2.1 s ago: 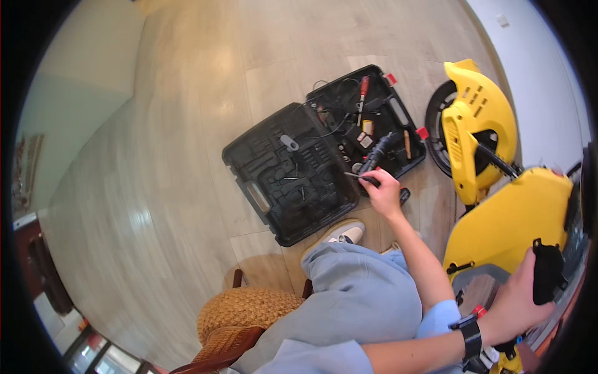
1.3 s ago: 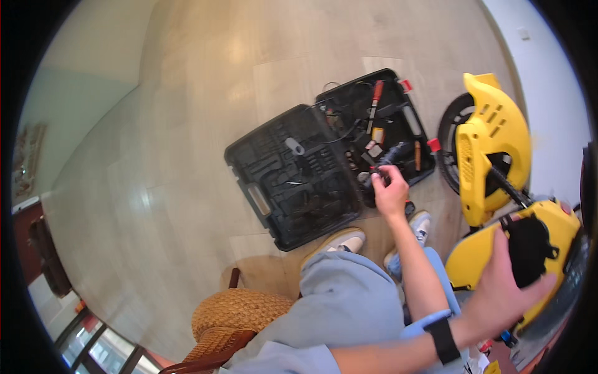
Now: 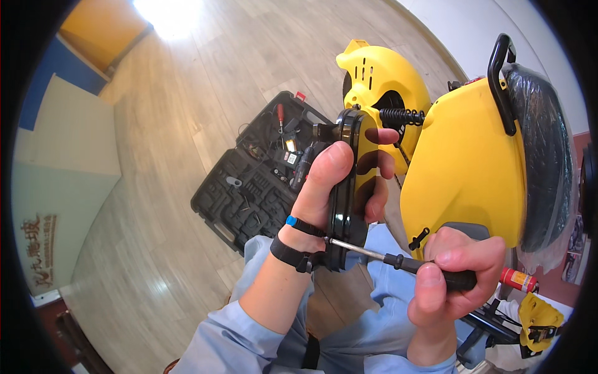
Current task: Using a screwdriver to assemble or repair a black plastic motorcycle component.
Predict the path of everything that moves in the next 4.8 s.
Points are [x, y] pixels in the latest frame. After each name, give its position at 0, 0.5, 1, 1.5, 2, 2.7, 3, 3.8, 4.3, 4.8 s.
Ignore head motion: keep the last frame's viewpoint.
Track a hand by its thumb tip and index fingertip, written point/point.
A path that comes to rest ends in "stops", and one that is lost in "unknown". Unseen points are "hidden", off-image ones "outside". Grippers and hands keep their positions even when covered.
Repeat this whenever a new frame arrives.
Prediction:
black plastic motorcycle display unit: [349, 189] [340, 190] [336, 188] [339, 191] [356, 198] [365, 190] [347, 195] [344, 194] stops
black-handled screwdriver: [406, 264] [399, 239] [399, 242] [400, 242] [411, 243] [440, 234] [402, 231] [402, 239] stops
left hand: [333, 140]/[388, 136] [344, 139]/[365, 138] [344, 138]/[362, 137] [349, 140]/[365, 143] [371, 147]/[378, 151] [380, 144]/[383, 148] [351, 144]/[366, 146] [352, 141]/[365, 156] [350, 142]/[366, 154] [347, 138]/[361, 158]
right hand: [415, 270]/[448, 255] [442, 258]/[444, 207] [426, 255]/[451, 193] [434, 258]/[443, 206] [463, 247]/[452, 200] [472, 225]/[483, 183] [448, 234]/[452, 190] [460, 252]/[457, 206] [460, 249]/[459, 187] [437, 240]/[469, 191]

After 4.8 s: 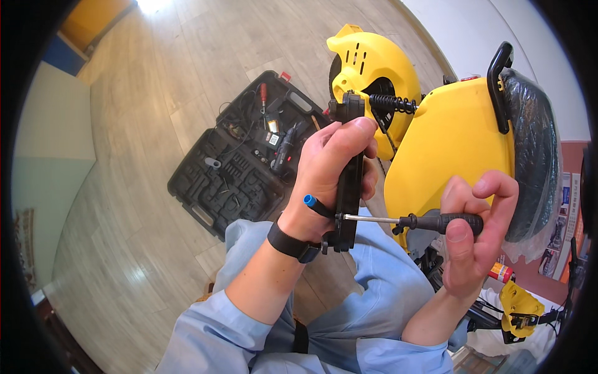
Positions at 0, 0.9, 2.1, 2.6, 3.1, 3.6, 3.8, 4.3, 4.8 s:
black plastic motorcycle display unit: [349, 174] [352, 174] [355, 177] [357, 176] [354, 175] [362, 179] stops
black-handled screwdriver: [415, 222] [416, 220] [421, 226] [428, 224] [413, 224] [411, 217] [418, 222] [412, 229] [418, 225]
left hand: [364, 119]/[370, 140] [365, 120]/[372, 141] [369, 125]/[379, 131] [363, 119]/[380, 132] [362, 120]/[373, 132] [379, 122]/[375, 139] [379, 121]/[374, 139] [371, 119]/[368, 139] [376, 122]/[372, 143]
right hand: [457, 225]/[479, 181] [462, 230]/[459, 179] [458, 221]/[466, 185] [461, 241]/[468, 200] [380, 213]/[386, 202] [376, 216]/[381, 205] [377, 217]/[380, 206] [373, 216]/[378, 204] [369, 222]/[373, 210]

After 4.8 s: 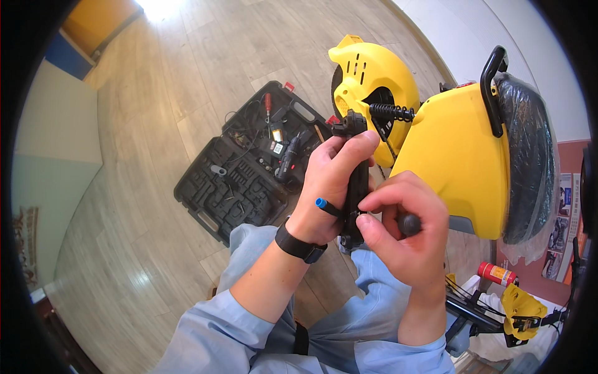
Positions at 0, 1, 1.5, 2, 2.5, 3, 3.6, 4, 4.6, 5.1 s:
black plastic motorcycle display unit: [357, 181] [354, 183] [355, 182] [347, 182] [352, 182] [346, 179] [343, 180] [347, 181] stops
black-handled screwdriver: [409, 224] [402, 226] [399, 229] [453, 228] [411, 231] [407, 221] stops
left hand: [368, 130]/[367, 151] [361, 131]/[374, 146] [361, 131]/[373, 146] [344, 120]/[380, 141] [349, 121]/[385, 143] [348, 122]/[368, 136] [346, 122]/[365, 136] [357, 128]/[371, 139] [362, 131]/[370, 139] [366, 133]/[371, 143]
right hand: [363, 223]/[367, 211] [361, 222]/[365, 214] [363, 217]/[367, 211] [500, 212]/[486, 209] [426, 224]/[458, 215] [471, 218]/[447, 199] [441, 221]/[456, 185] [448, 223]/[465, 182] [427, 227]/[455, 194] [437, 228]/[459, 194]

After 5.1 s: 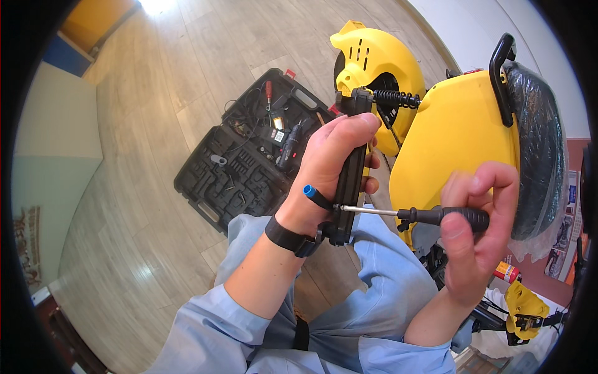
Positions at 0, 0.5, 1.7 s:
black-handled screwdriver: [416, 215] [417, 218] [399, 220]
left hand: [369, 115]/[374, 127] [367, 112]/[373, 125] [367, 117]/[351, 118]
right hand: [448, 222]/[471, 185] [449, 235]/[469, 189] [374, 209]/[381, 203]

